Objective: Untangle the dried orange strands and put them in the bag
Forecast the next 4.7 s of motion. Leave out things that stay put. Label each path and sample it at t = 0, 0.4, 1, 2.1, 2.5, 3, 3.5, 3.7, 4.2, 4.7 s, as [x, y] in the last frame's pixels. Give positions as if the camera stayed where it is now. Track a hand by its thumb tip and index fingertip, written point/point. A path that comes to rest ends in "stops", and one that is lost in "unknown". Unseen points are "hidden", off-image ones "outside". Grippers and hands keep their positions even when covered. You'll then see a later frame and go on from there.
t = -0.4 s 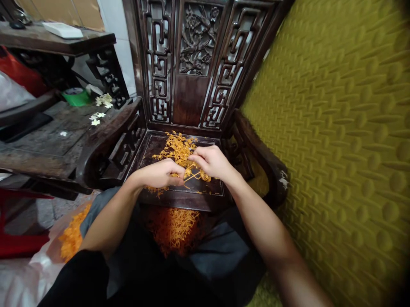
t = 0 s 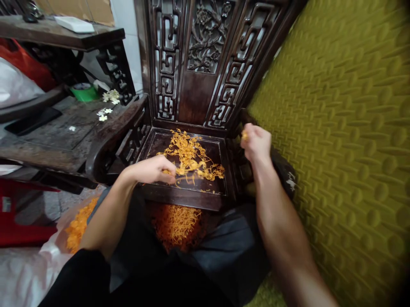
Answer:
orange branching sprig: [186, 171] [173, 146] [177, 142] [164, 143] [182, 150] [182, 157] [193, 161] [194, 166] [196, 168] [176, 169]
handful of small orange florets: [245, 136] [219, 149] [214, 152] [204, 150] [217, 148] [241, 145] [211, 151] [212, 150] [214, 149] [217, 147]
left hand: [179, 179]/[172, 181] [180, 153]/[177, 157] [183, 154]/[186, 145] [173, 151]/[174, 139] [181, 159]/[187, 145] [189, 153]/[176, 153] [201, 154]/[190, 161] [199, 154]/[187, 160] [207, 161]/[193, 162] [181, 160]/[173, 158]
right hand: [236, 124]/[237, 138] [216, 129]/[220, 144] [210, 138]/[208, 148] [193, 146]/[193, 148] [186, 155]/[189, 159] [245, 130]/[237, 133] [226, 133]/[211, 139] [228, 132]/[210, 139] [234, 130]/[224, 143] [216, 134]/[206, 138]

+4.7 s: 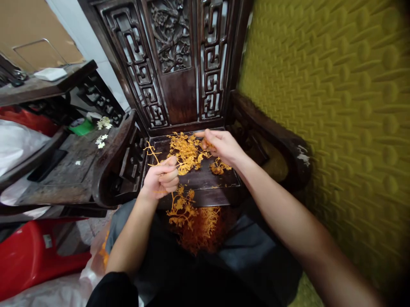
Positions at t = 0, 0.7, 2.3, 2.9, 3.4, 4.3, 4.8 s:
orange branching sprig: [172, 179] [163, 184] [170, 161] [167, 170] [175, 155] [176, 171] [169, 168]
handful of small orange florets: [208, 145] [231, 133] [218, 140] [188, 170] [203, 160] [207, 157] [209, 156]
left hand: [175, 169]/[167, 168] [169, 171]/[160, 171] [177, 158]/[163, 165] [152, 150]/[149, 157] [183, 157]/[165, 138] [186, 163]/[181, 172] [169, 160]/[167, 166]
right hand: [202, 133]/[196, 138] [230, 116]/[228, 128] [220, 128]/[219, 139] [178, 177]/[178, 174] [195, 144]/[200, 150] [186, 157]/[189, 163] [205, 144]/[202, 140]

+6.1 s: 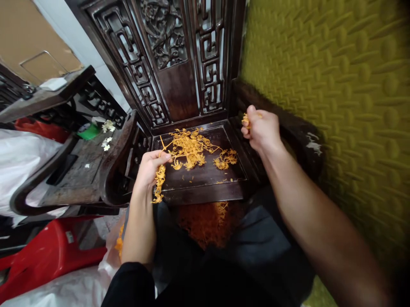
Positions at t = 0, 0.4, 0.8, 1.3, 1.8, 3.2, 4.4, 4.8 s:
orange branching sprig: [173, 160] [166, 156] [165, 163] [176, 158] [161, 153] [168, 147] hidden [141, 165]
handful of small orange florets: [246, 121] [208, 154] [195, 171] [190, 161] [205, 163] [218, 156] hidden hidden
left hand: [173, 155]/[171, 160] [166, 151]/[165, 157] [169, 154]/[167, 161] [174, 148]/[175, 156] [159, 142]/[161, 148] [160, 137]/[166, 143] unknown
right hand: [240, 104]/[240, 120] [195, 152]/[191, 145] [194, 171]/[176, 166] [178, 156]/[186, 168] [194, 156]/[187, 153] [215, 135]/[211, 151] unknown

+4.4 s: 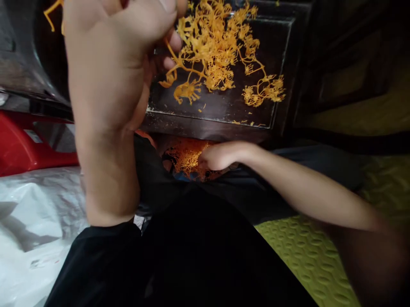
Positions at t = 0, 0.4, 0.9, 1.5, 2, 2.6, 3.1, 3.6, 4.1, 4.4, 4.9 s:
orange branching sprig: hidden outside outside [153, 6] outside [233, 53] [259, 19] [264, 34] outside [221, 15] outside
handful of small orange florets: hidden hidden hidden hidden hidden hidden hidden [312, 13] [351, 10] [264, 45] [282, 65]

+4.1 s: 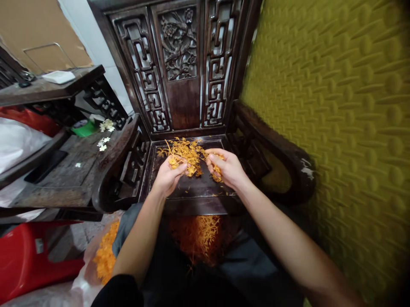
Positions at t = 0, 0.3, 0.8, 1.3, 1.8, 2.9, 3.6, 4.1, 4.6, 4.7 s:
orange branching sprig: [179, 158] [179, 167] [155, 158] [189, 165] [195, 173] hidden [181, 166] [186, 165] [183, 194] [214, 252]
handful of small orange florets: [218, 164] [199, 171] [207, 179] [201, 170] [212, 179] [235, 157] [221, 162] [199, 174] [223, 163] [213, 168]
left hand: [189, 165]/[182, 160] [189, 169]/[179, 164] [166, 158]/[156, 156] [196, 187]/[198, 161] [195, 170]/[199, 164] unknown
right hand: [208, 154]/[206, 155] [188, 172]/[191, 174] [194, 179]/[200, 183] [191, 172]/[191, 160] [198, 165]/[196, 173] [221, 148]/[224, 154] [213, 154]/[209, 152] [191, 175]/[191, 177] [210, 161]/[208, 157] [201, 166]/[199, 163]

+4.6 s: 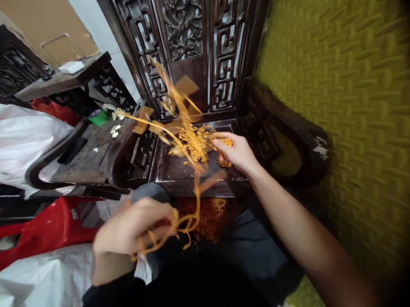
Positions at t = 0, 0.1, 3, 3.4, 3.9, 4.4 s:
orange branching sprig: [183, 171] [211, 222] hidden hidden hidden hidden
orange branching sprig: hidden hidden [216, 114] [240, 105] [209, 124] [213, 138]
handful of small orange florets: [226, 143] [217, 149] hidden hidden hidden hidden
left hand: [174, 190]/[171, 184] [185, 202]/[184, 196] unknown
right hand: [213, 142]/[212, 139] [204, 147]/[203, 145] [217, 113]/[210, 116] [268, 92]/[237, 99] [211, 124]/[205, 132] [227, 107]/[222, 112]

